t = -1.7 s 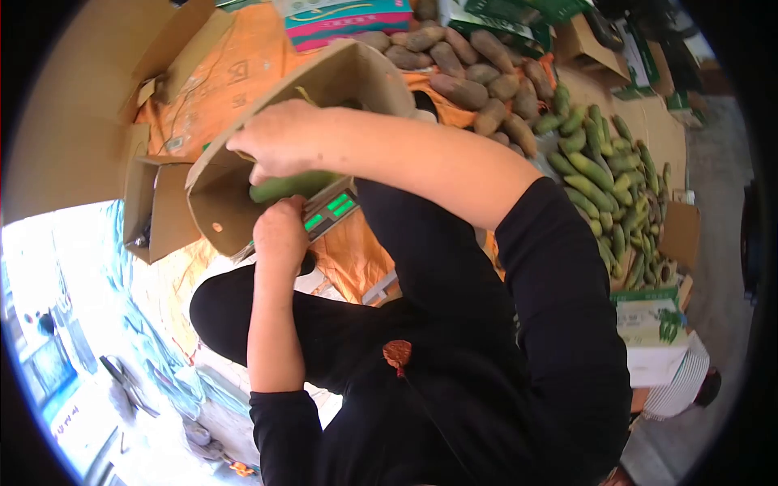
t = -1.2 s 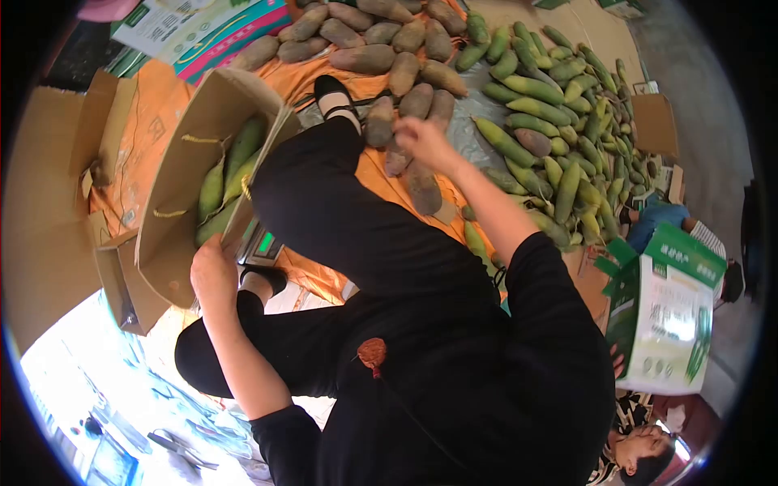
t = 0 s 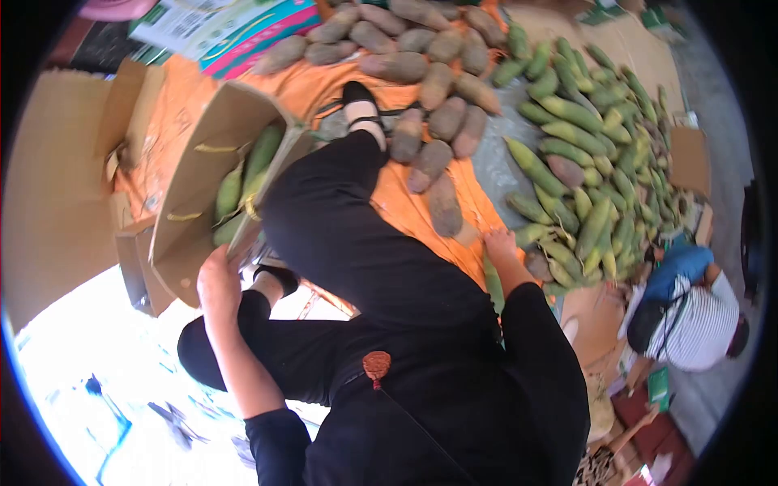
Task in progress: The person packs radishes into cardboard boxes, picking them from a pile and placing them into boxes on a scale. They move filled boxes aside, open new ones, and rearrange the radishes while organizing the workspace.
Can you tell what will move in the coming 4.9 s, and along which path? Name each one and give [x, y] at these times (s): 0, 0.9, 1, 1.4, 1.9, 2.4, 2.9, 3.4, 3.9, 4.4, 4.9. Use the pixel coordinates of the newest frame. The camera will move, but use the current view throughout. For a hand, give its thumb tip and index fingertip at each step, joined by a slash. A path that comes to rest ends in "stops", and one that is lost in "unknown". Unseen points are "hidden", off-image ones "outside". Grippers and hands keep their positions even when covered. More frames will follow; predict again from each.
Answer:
cardboard radish gift box with yellow rope handles: [225, 188] [210, 206] [209, 207] [210, 210] [225, 197] [227, 193] [222, 195] [211, 209] [203, 220] [202, 225] [207, 227]
green radish: hidden [491, 108] [450, 72] [239, 102] [248, 164] stops
green radish: [492, 281] [492, 281] [492, 281] [492, 281] [492, 281] [492, 281] [478, 257] [478, 212] [312, 81] [241, 203] [241, 203]
left hand: [235, 258]/[230, 252] [227, 265]/[231, 259] [227, 265]/[231, 259] [228, 264]/[233, 258] [237, 261]/[231, 253] [237, 261]/[232, 254] [237, 263]/[229, 251] [227, 269]/[219, 259] [226, 277]/[217, 265] [225, 280]/[215, 270] [220, 267]/[212, 257]
right hand: [490, 243]/[489, 240] [508, 122]/[523, 99] [510, 85]/[526, 59] [226, 79]/[246, 51] [402, 121]/[402, 114] [483, 242]/[490, 236] [478, 276]/[491, 266] [477, 212]/[486, 199] [338, 77]/[355, 14] [300, 131]/[297, 111] [432, 199]/[430, 190]

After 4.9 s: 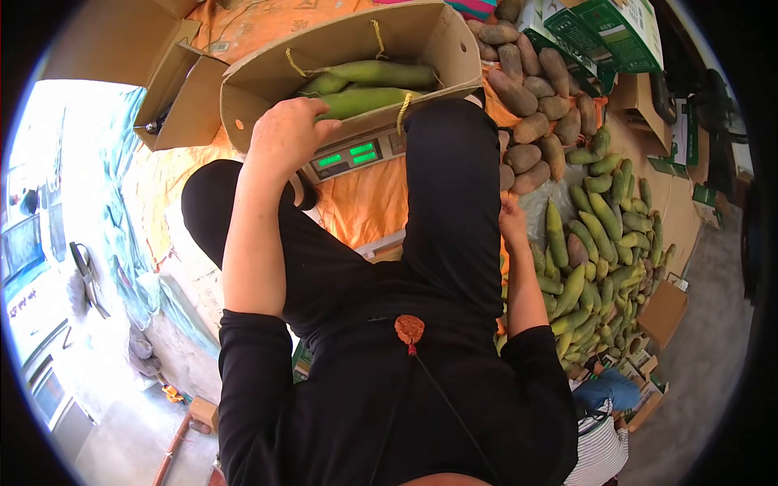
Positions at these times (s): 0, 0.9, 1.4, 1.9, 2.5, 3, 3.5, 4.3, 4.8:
cardboard radish gift box with yellow rope handles: [350, 83] [363, 77] [375, 78] [359, 74] [353, 76] [343, 80] [353, 82] [355, 82] [347, 80]
green radish: hidden hidden [493, 273] [492, 263] [554, 159] [310, 55] [298, 87] stops
left hand: [331, 125]/[321, 112] [339, 121]/[331, 106] [341, 118]/[332, 107] [344, 133]/[333, 121] [281, 77]/[278, 72] [246, 70]/[248, 62] [241, 75]/[245, 67] [243, 77]/[242, 62] [237, 113]/[234, 107]
right hand: [493, 205]/[493, 198] [472, 237]/[473, 234] [504, 267]/[509, 265] [486, 267]/[502, 261] [547, 167]/[565, 146] [325, 65]/[293, 18] [418, 1]/outside [453, 34]/[455, 34] [448, 34]/[451, 34]

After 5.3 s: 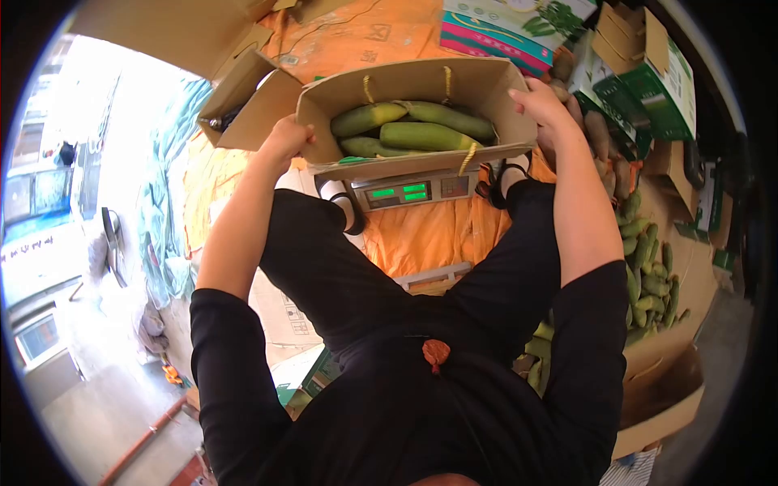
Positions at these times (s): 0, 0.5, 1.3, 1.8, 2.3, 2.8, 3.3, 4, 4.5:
cardboard radish gift box with yellow rope handles: [416, 119] [349, 91] [248, 306] [279, 330] [285, 328] [285, 328] [285, 328] hidden hidden
cardboard radish gift box with raised green flap: hidden [637, 207] [637, 207] [637, 207] [637, 207] [637, 207] [637, 207] [647, 216] [668, 220]
left hand: [312, 128]/[314, 129] [228, 122]/[228, 123] [210, 337]/[213, 338] [218, 340]/[220, 337] [189, 313]/[179, 307] [379, 88]/[381, 57] [449, 122]/[458, 100] [448, 130]/[461, 107] [424, 125]/[432, 102]
right hand: [508, 94]/[515, 88] [459, 36]/[464, 31] [274, 284]/[269, 262] [229, 272]/[227, 267] [541, 51]/[530, 40] [569, 182]/[570, 181] [565, 170]/[580, 167] [603, 180]/[610, 179] [684, 251]/[688, 245]

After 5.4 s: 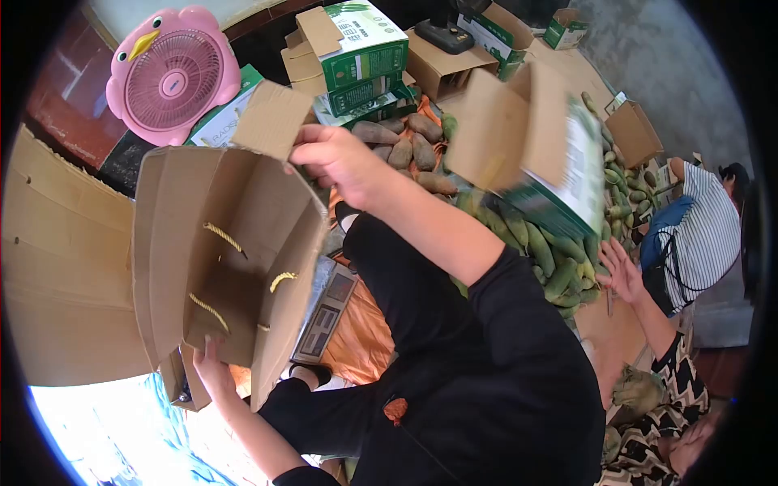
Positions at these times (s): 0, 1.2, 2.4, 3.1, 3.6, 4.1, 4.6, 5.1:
cardboard radish gift box with raised green flap: [237, 255] [259, 278] [269, 276] [260, 275] [259, 280] [252, 286] [241, 296] [252, 291]
green radish with long root: [432, 246] [432, 246] [432, 246] [418, 244] [433, 197] [231, 190] [269, 273] [267, 277]
left hand: [206, 337]/[206, 329] [230, 350]/[222, 336] [241, 365]/[240, 357] [252, 373]/[235, 366] [261, 368]/[251, 362] stops
right hand: [292, 154]/[278, 147] [288, 205]/[292, 201] [467, 273]/[466, 274] [428, 254]/[425, 235] [424, 207]/[428, 191] [237, 206]/[219, 172] [281, 274]/[259, 273] [238, 252]/[230, 244]

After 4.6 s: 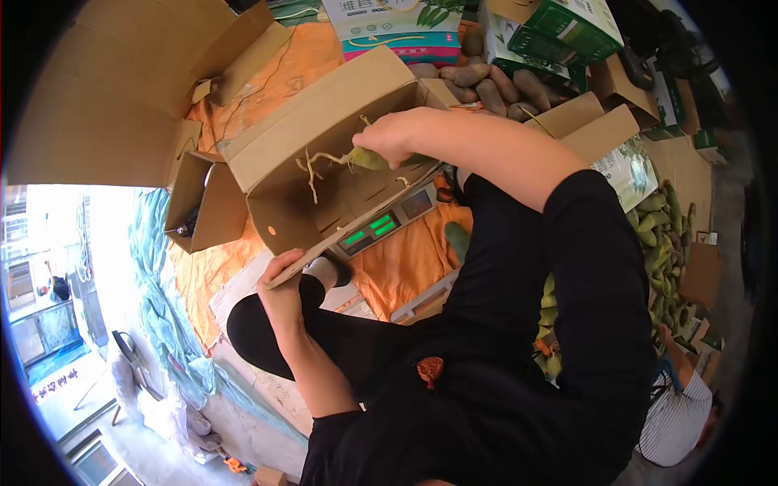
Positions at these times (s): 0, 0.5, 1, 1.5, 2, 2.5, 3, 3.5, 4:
cardboard radish gift box with raised green flap: [334, 164] [353, 166] [372, 162] [384, 146] [369, 145] [307, 173] [313, 168] [348, 161] [363, 171]
green radish with long root: [379, 157] [404, 169] stops
left hand: [301, 263]/[299, 253] [302, 263]/[301, 254] [256, 243]/[248, 211] [380, 118]/[404, 89] [409, 81]/[408, 84] [279, 80]/[270, 81] [260, 91]/[251, 93] [242, 164]/[238, 171] [254, 214]/[257, 222]
right hand: [397, 167]/[368, 149] [390, 118]/[377, 102] [433, 272]/[425, 262] [381, 313]/[375, 302] [369, 328]/[358, 313] [362, 277]/[368, 247] [376, 219]/[395, 193] [434, 154]/[429, 122] [436, 115]/[417, 94]

